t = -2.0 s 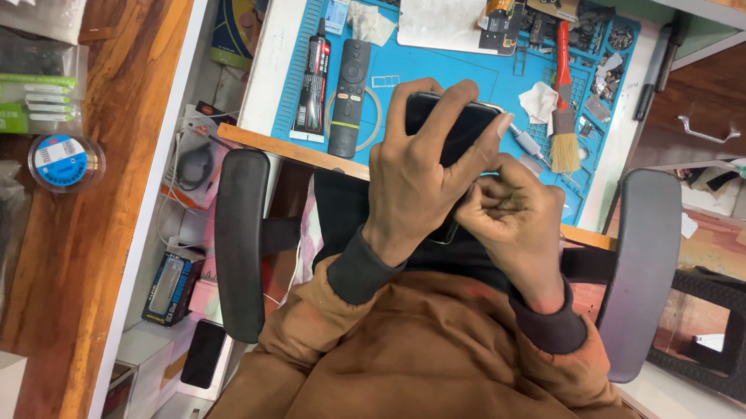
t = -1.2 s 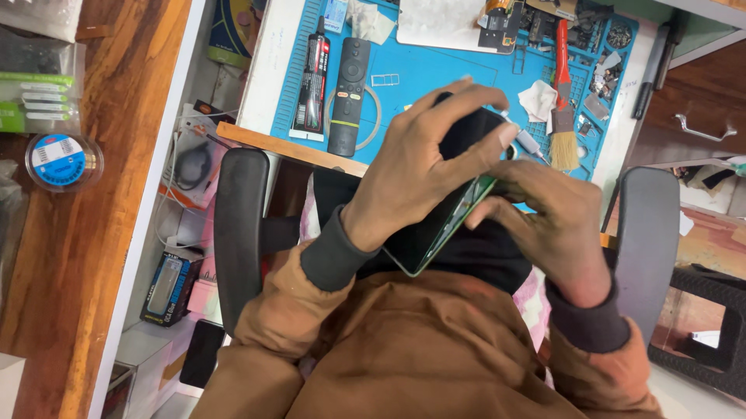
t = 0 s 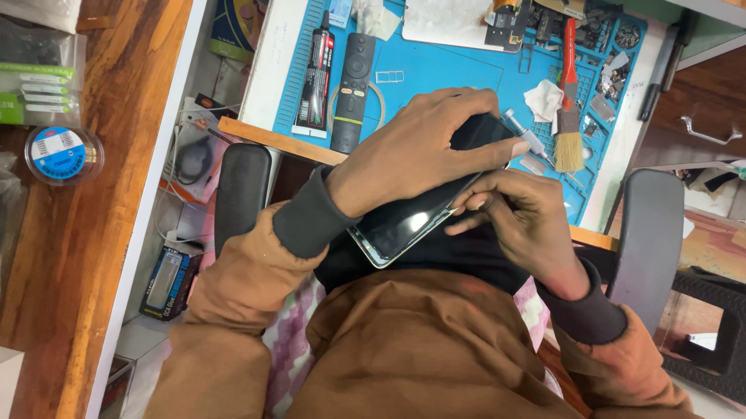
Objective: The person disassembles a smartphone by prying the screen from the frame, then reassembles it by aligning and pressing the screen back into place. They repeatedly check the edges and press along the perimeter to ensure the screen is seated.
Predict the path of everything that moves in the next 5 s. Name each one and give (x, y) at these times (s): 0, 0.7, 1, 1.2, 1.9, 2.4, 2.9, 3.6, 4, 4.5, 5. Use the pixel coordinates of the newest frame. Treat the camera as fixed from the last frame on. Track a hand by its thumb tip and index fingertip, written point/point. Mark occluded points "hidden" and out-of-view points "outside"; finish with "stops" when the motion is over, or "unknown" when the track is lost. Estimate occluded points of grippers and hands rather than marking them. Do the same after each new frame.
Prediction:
black smartphone: (434, 192) (439, 183) (431, 192) (426, 190) (427, 190) (424, 186) (420, 188) (415, 186) (416, 188) (416, 187) (433, 162)
left hand: (520, 150)/(485, 131) (478, 243)/(513, 109) (437, 239)/(529, 143) (436, 227)/(528, 131) (430, 228)/(538, 119) (422, 232)/(528, 135) (407, 232)/(520, 140) (406, 233)/(525, 142) (411, 235)/(525, 140) (409, 234)/(522, 145) (436, 211)/(519, 104)
right hand: (479, 192)/(464, 200) (480, 196)/(474, 194) (475, 194)/(462, 193) (470, 200)/(452, 199) (476, 198)/(459, 202) (452, 219)/(448, 211) (454, 218)/(438, 214) (444, 219)/(434, 219) (440, 222)/(431, 213) (442, 219)/(428, 215) (473, 181)/(458, 183)

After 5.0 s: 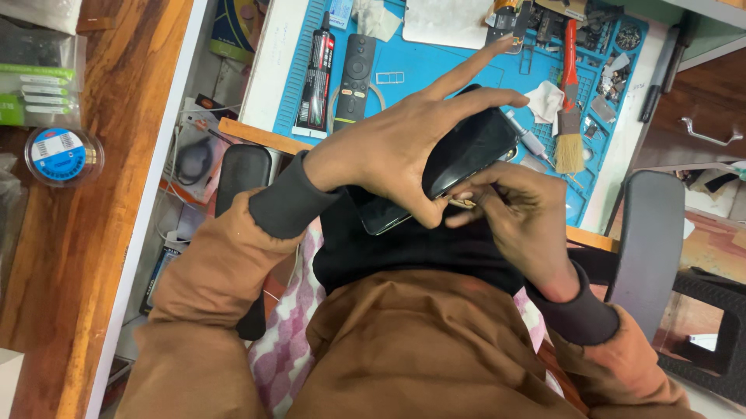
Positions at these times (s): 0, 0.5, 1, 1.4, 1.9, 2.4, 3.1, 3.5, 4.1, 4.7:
black smartphone: (434, 163) (440, 153) (452, 137) (454, 130) (461, 131) (492, 117) (495, 116) (491, 117) (495, 115) (497, 115)
left hand: (437, 212)/(518, 105) (437, 203)/(522, 84) (463, 181)/(519, 44) (489, 193)/(517, 39) (489, 183)/(535, 47) (492, 180)/(463, 75) (491, 173)/(467, 73) (484, 162)/(473, 76) (493, 178)/(463, 74) (495, 174)/(462, 72)
right hand: (474, 182)/(460, 184) (505, 169)/(553, 129) (457, 194)/(492, 139) (445, 200)/(486, 136) (447, 201)/(486, 137) (466, 194)/(521, 129) (454, 190)/(519, 137) (451, 195)/(504, 143) (474, 186)/(524, 122) (474, 188)/(518, 125)

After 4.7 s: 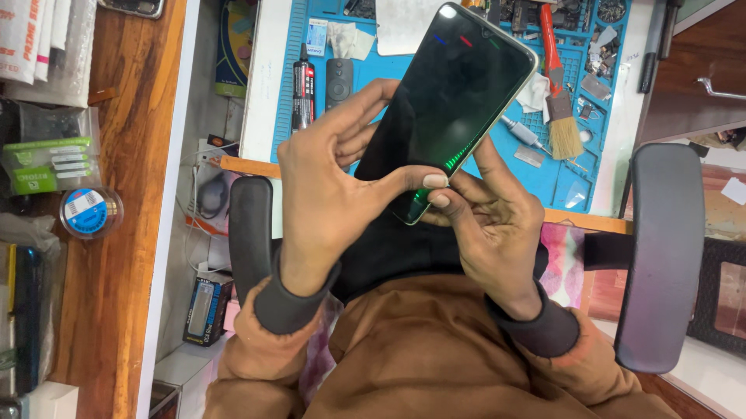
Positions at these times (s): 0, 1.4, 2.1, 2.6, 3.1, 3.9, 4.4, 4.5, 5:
black smartphone: (443, 114) (395, 116) (375, 139) (380, 139) (421, 168) (421, 171) (421, 170) (420, 168) (411, 171)
left hand: (440, 174)/(395, 81) (383, 169)/(380, 132) (369, 164)/(354, 109) (416, 194)/(321, 74) (444, 236)/(380, 104) (420, 233)/(399, 101) (418, 230)/(405, 104) (416, 229)/(410, 98) (405, 230)/(413, 103)
right hand: (441, 188)/(476, 119) (463, 179)/(461, 149) (453, 189)/(463, 159) (423, 227)/(439, 148) (456, 193)/(490, 112) (462, 186)/(475, 175) (465, 188)/(459, 192) (467, 186)/(458, 189) (451, 188)/(440, 186)

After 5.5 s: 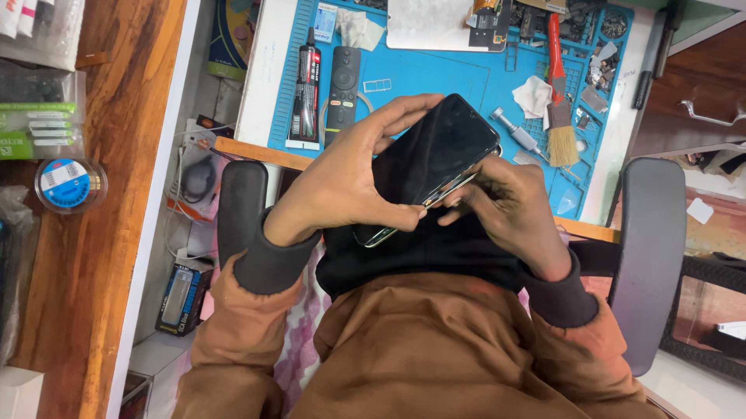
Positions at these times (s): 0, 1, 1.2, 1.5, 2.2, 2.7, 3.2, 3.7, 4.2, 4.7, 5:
black smartphone: (425, 166) (417, 166) (419, 168) (420, 167) (413, 178) (413, 178) (416, 166) (414, 166) (421, 158) (424, 148) (430, 146)
left hand: (419, 219)/(442, 102) (408, 215)/(436, 101) (407, 218)/(435, 103) (411, 217)/(437, 102) (415, 220)/(437, 116) (419, 212)/(438, 115) (415, 210)/(437, 106) (416, 208)/(440, 102) (426, 199)/(442, 97) (425, 200)/(445, 88) (442, 211)/(449, 80)
right hand: (463, 182)/(450, 183) (451, 187)/(449, 187) (455, 185)/(442, 186) (465, 184)/(447, 186) (458, 184)/(441, 191) (449, 183)/(437, 193) (455, 176)/(451, 177) (447, 180)/(440, 189) (455, 176)/(451, 170) (470, 164)/(464, 152) (449, 171)/(458, 126)

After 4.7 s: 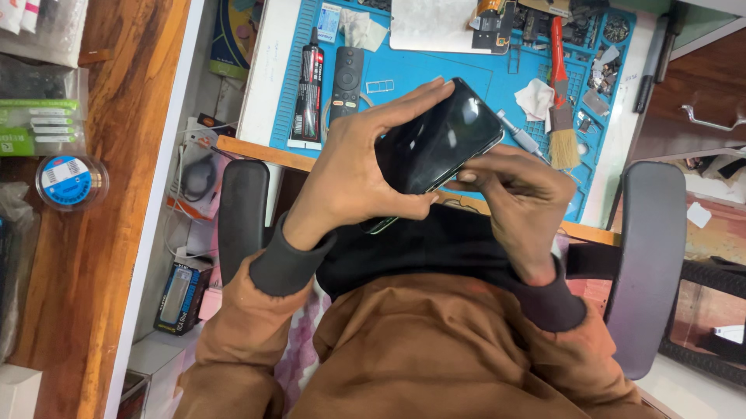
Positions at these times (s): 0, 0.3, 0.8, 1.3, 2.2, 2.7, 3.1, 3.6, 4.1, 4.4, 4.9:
black smartphone: (428, 149) (433, 147) (438, 141) (420, 152) (400, 159) (400, 165) (393, 158) (422, 163) (414, 156) (390, 169) (396, 176)
left hand: (428, 201)/(450, 89) (445, 211)/(454, 81) (453, 222)/(448, 86) (444, 150)/(430, 76) (401, 152)/(380, 136) (418, 168)/(405, 142) (347, 147)/(325, 130) (371, 142)/(373, 136) (411, 129)/(379, 87) (418, 150)/(372, 106) (429, 151)/(389, 107)
right hand: (473, 165)/(467, 154) (452, 172)/(461, 127) (443, 182)/(454, 135) (432, 191)/(445, 142) (427, 189)/(432, 165) (432, 193)/(432, 160) (488, 182)/(457, 149) (513, 165)/(494, 146) (461, 164)/(460, 143) (432, 186)/(435, 165) (437, 195)/(429, 179)

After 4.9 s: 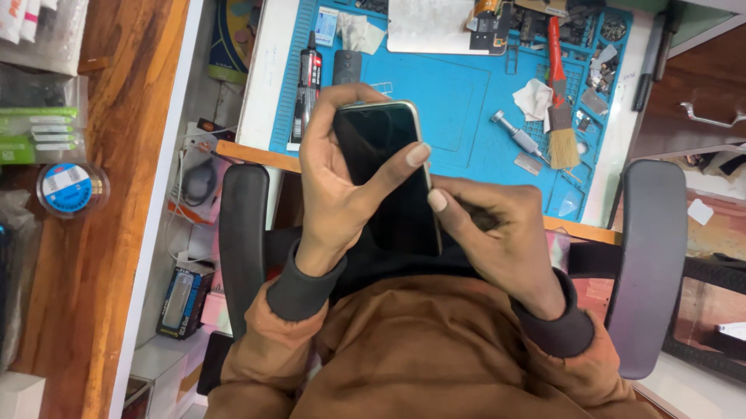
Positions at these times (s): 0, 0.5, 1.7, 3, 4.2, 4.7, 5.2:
black smartphone: (392, 177) (390, 185) (391, 189) (398, 188) (410, 189) (403, 189) (397, 197)
left hand: (423, 151)/(383, 107) (434, 166)/(401, 117) (436, 164)/(407, 117) (407, 169)/(374, 97) (458, 223)/(398, 129) (421, 207)/(398, 130) (403, 201)/(402, 134)
right hand: (434, 196)/(425, 179) (439, 200)/(426, 188) (437, 200)/(439, 196) (433, 198)/(429, 179) (457, 202)/(454, 197) (461, 200)/(449, 189) (528, 165)/(543, 161)

